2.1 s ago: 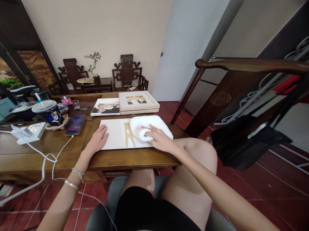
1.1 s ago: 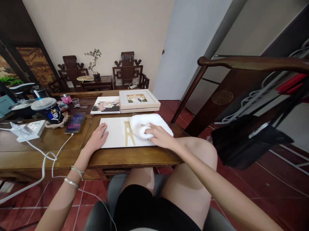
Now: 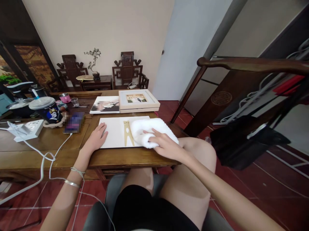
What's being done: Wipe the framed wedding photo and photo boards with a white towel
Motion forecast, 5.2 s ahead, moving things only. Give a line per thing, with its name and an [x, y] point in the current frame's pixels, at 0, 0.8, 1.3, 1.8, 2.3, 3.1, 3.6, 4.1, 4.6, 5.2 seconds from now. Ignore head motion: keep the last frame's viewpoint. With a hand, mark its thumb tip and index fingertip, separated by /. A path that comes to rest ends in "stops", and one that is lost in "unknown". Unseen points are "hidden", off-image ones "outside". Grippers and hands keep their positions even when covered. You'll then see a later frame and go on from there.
fluffy white towel: [152, 133] [147, 120] [153, 134] [145, 117] [156, 136] [142, 137] [136, 123] [136, 135] [132, 128] [128, 123]
right hand: [159, 146]/[149, 149] [147, 129]/[140, 130] [162, 146]/[150, 146] [146, 123]/[143, 126] [162, 142]/[152, 143] [149, 149]/[139, 154] [133, 132]/[123, 131] [138, 147]/[126, 148] [131, 139]/[120, 137] [126, 133]/[117, 131]

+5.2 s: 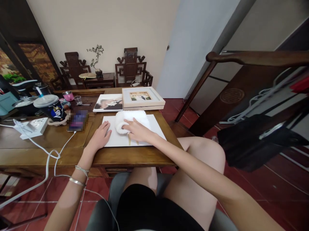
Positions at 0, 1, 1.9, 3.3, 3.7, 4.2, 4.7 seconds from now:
fluffy white towel: [132, 122] [127, 123] [118, 117] [150, 117] [156, 128] [153, 121] [156, 128]
left hand: [111, 131]/[112, 124] [107, 124]/[110, 121] [112, 127]/[114, 125] stops
right hand: [130, 132]/[121, 130] [120, 133]/[113, 130] [114, 120]/[109, 122] [151, 122]/[150, 124] [159, 137]/[155, 141] [155, 129]/[152, 132] [161, 140]/[155, 143]

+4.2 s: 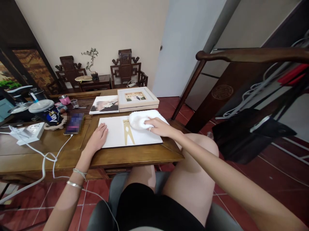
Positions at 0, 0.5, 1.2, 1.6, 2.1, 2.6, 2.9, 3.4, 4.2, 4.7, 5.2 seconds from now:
fluffy white towel: [147, 121] [151, 127] [144, 116] [152, 134] [145, 119] [152, 133] [146, 119] [153, 136] [153, 136] [144, 119] [138, 136]
right hand: [150, 129]/[147, 131] [156, 138]/[150, 142] [143, 123]/[141, 126] [161, 147]/[155, 151] [147, 127]/[144, 130] [162, 147]/[154, 151] [146, 128]/[140, 130] [159, 151]/[151, 154] [159, 152]/[149, 154] [142, 128]/[135, 127] [143, 151]/[132, 152]

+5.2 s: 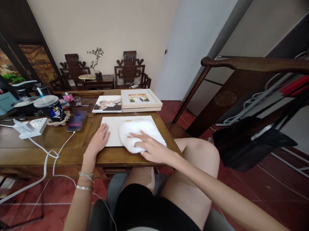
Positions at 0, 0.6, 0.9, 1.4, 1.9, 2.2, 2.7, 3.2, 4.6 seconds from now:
fluffy white towel: [141, 136] [132, 132] [130, 134] [127, 132] [129, 123] [119, 130] [130, 128] [116, 116] [149, 117]
left hand: [109, 132]/[110, 126] [110, 132]/[110, 126] [110, 133]/[110, 127] [109, 132]/[109, 126] [108, 131]/[109, 126] [101, 124]/[104, 119] [109, 131]/[110, 126] stops
right hand: [145, 152]/[134, 152] [129, 147]/[121, 144] [131, 148]/[121, 147] [125, 146]/[117, 144] [125, 132]/[118, 129] [115, 144]/[108, 144] [132, 138]/[125, 139] [111, 118]/[107, 120] [143, 125]/[140, 125]

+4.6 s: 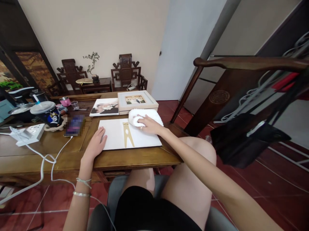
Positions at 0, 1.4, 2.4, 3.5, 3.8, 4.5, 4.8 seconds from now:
fluffy white towel: [145, 119] [151, 135] [151, 132] [139, 142] [133, 129] [130, 142] [126, 124]
right hand: [140, 126]/[137, 127] [151, 148]/[152, 151] [147, 142]/[152, 145] [139, 159]/[133, 162] [128, 138]/[124, 140] [132, 159]/[122, 159] [122, 134]/[116, 133]

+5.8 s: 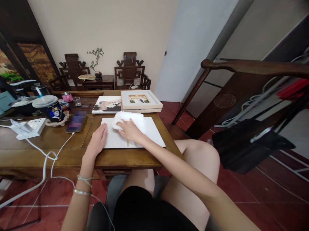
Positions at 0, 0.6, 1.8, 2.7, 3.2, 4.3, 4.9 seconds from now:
fluffy white towel: [129, 123] [132, 133] [153, 122] [154, 131] [155, 137] [153, 134] [150, 124]
right hand: [121, 130]/[116, 128] [131, 145]/[125, 146] [145, 127]/[146, 129] unknown

